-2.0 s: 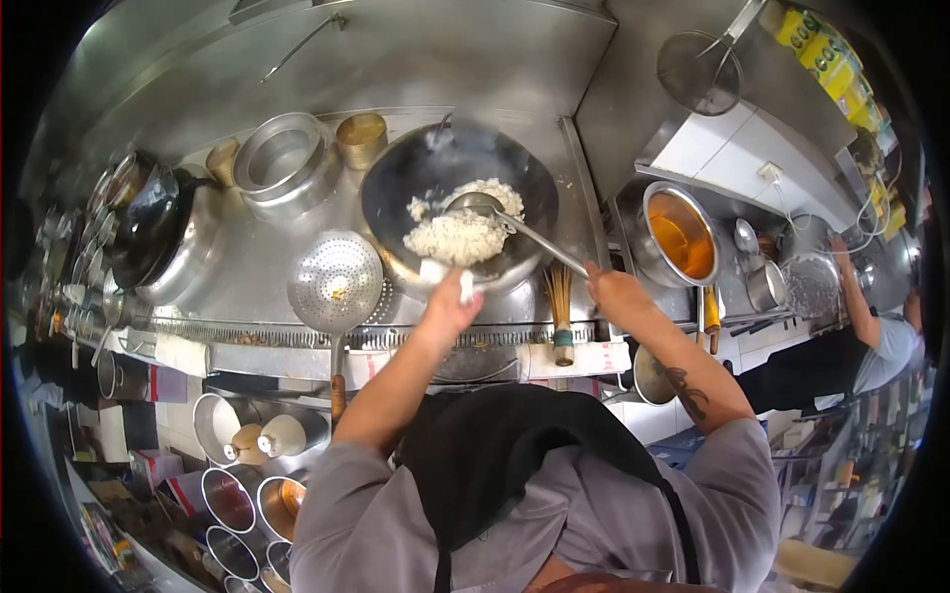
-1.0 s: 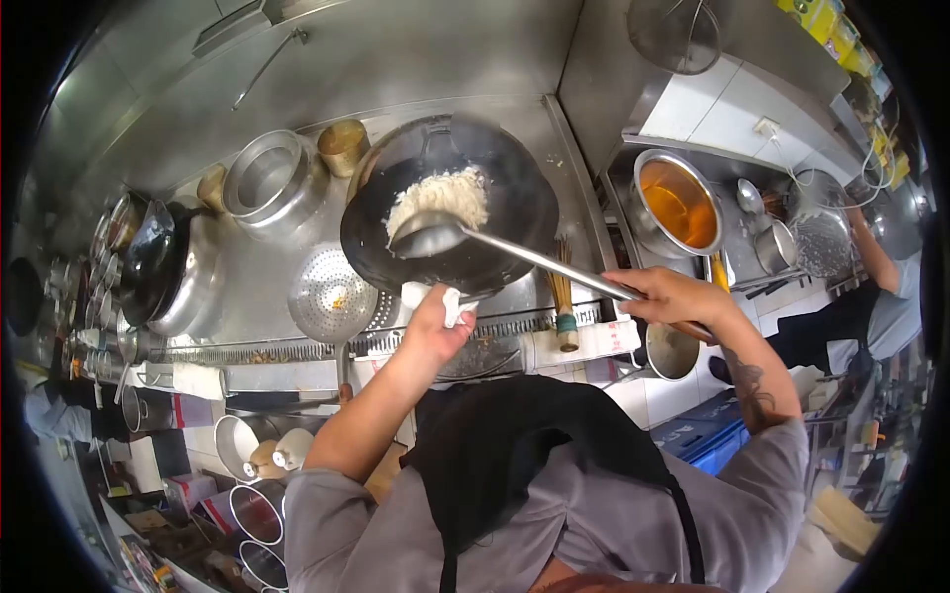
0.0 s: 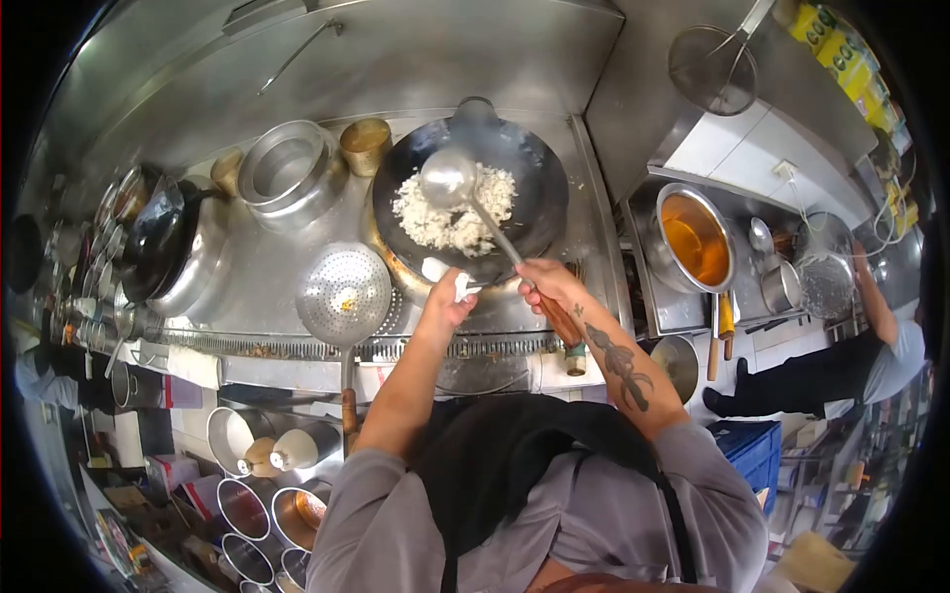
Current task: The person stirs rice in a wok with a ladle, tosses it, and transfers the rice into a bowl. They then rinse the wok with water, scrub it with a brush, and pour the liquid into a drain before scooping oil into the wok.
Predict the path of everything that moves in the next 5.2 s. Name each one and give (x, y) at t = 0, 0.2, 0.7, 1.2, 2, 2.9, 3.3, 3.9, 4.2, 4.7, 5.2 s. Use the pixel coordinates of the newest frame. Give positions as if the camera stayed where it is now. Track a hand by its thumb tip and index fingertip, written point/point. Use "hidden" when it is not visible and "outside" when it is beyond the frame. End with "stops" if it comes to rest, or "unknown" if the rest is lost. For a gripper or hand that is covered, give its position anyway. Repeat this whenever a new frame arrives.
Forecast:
black wok: (469, 203) (468, 202) (470, 203) (472, 240) (472, 207) (465, 203) (466, 202) (474, 238) (478, 250) (477, 228) (475, 235)
steel ladle with wooden handle: (508, 246) (499, 245) (509, 230) (549, 267) (626, 191) (547, 223) (522, 260) (575, 295) (568, 257) (558, 257) (581, 295)
left hand: (461, 269)/(464, 270) (463, 268)/(463, 270) (462, 265)/(463, 268) (469, 296)/(479, 299) (458, 274)/(460, 278) (461, 266)/(461, 269) (462, 265)/(461, 269) (474, 295)/(483, 299) (473, 343)/(476, 346) (466, 326)/(470, 328) (462, 291)/(470, 295)
right hand: (521, 267)/(515, 275) (529, 281)/(521, 285) (516, 255)/(514, 243) (597, 312)/(590, 281) (663, 288)/(662, 249) (556, 256)/(559, 258) (557, 296)/(554, 281) (637, 337)/(629, 307) (615, 297)/(614, 275) (611, 309)/(608, 285) (639, 334)/(633, 308)

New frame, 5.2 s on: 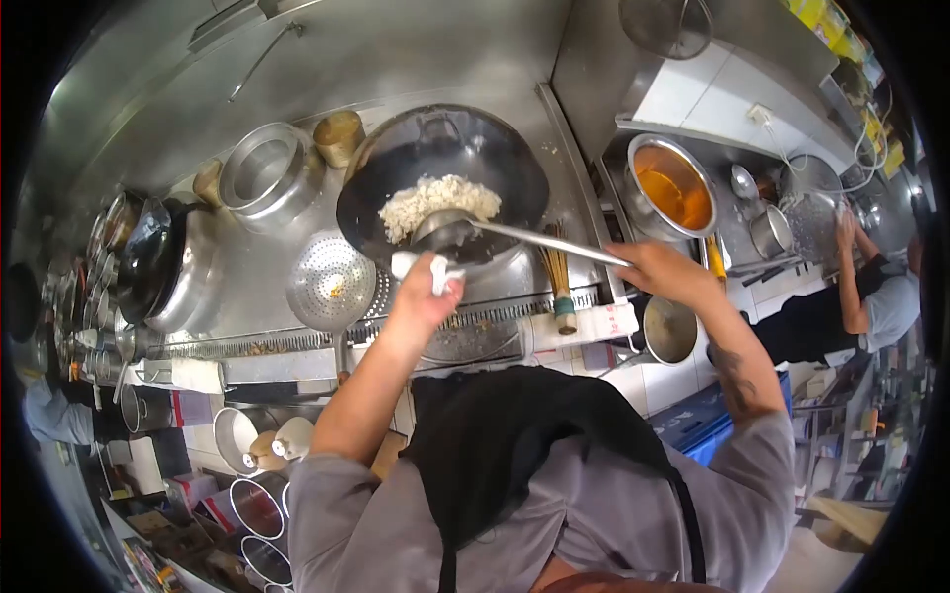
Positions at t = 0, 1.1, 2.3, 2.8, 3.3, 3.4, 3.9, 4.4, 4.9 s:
black wok: (442, 199) (474, 223) (748, 438) (829, 458) (837, 472) (820, 496) (825, 479) (834, 361) (835, 350)
steel ladle with wooden handle: (552, 242) (555, 299) (716, 533) (808, 559) hidden hidden outside outside (772, 586)
left hand: (436, 254)/(445, 258) (441, 304)/(442, 308) (684, 437)/(681, 440) (821, 379)/(817, 383) (834, 384)/(830, 386) (822, 396)/(818, 398) (833, 363)/(829, 361) (815, 276)/(812, 275) (813, 280)/(812, 278)
right hand: (617, 274)/(607, 250) (565, 307)/(554, 309) (708, 546)/(710, 531) (809, 569)/(807, 554) unknown

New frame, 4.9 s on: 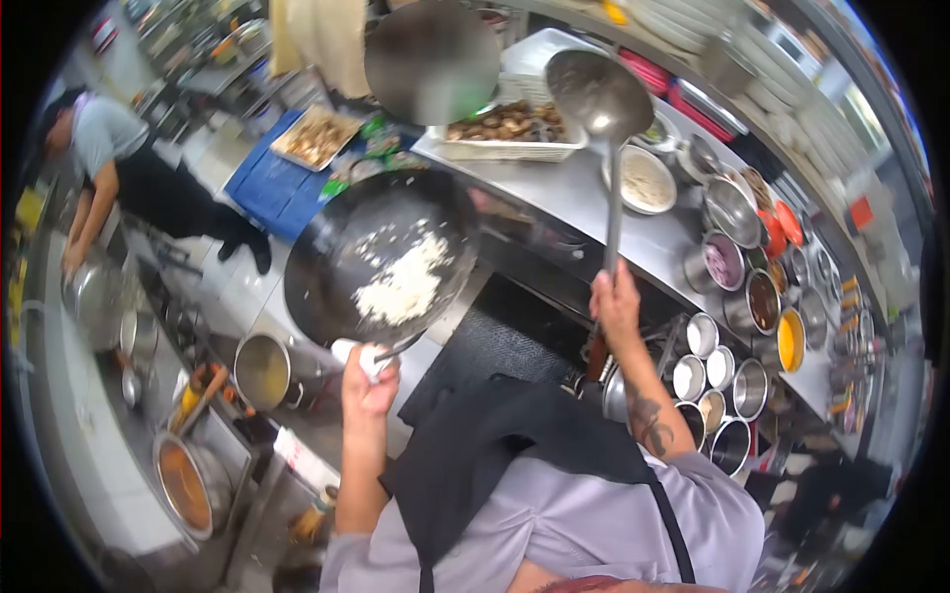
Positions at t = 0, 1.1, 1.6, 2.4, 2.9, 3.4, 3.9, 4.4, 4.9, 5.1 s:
black wok: (382, 262) (353, 253) (352, 266) (361, 284) (378, 273) (385, 266) (359, 290) (350, 305) (340, 308) (339, 301)
steel ladle with wooden handle: (613, 230) (447, 236) (438, 280) (461, 308) (451, 316) (681, 251) (682, 226) (671, 215) (681, 218) (677, 229)
left hand: (367, 344)/(370, 350) (353, 326)/(357, 325) (378, 359)/(378, 355) (369, 325)/(373, 328) (374, 362)/(378, 366) (363, 369)/(368, 373) (350, 384)/(355, 388) (341, 395)/(349, 399) (334, 397)/(340, 400) (330, 391)/(335, 395)
right hand: (598, 280)/(610, 256) (471, 291)/(469, 261) (445, 297)/(449, 295) (465, 310)/(458, 316) (456, 314)/(449, 321) (676, 249)/(670, 248) (676, 229)/(676, 234) (666, 225)/(670, 226) (680, 235)/(687, 222) (673, 242)/(680, 232)

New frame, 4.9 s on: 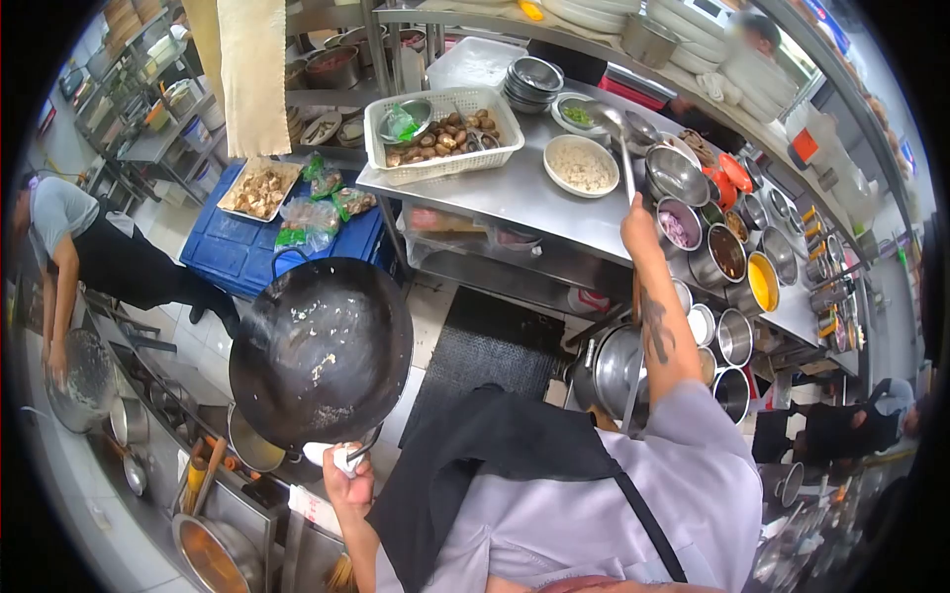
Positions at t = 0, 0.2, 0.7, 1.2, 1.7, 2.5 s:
black wok: (321, 354) (318, 347) (299, 340) (249, 407) (270, 501) outside
steel ladle with wooden handle: (631, 193) (629, 204) (533, 215) (294, 304) (220, 392) (158, 387)
left hand: (336, 444)/(342, 446) (330, 439)/(337, 442) (336, 429)/(340, 430) (357, 473)/(362, 465) (361, 477)/(360, 471) (375, 571)/(371, 563)
right hand: (633, 209)/(638, 195) (628, 218)/(632, 207) (542, 256)/(532, 234) (345, 287)/(312, 291) (272, 341)/(249, 354) (180, 374)/(181, 373)

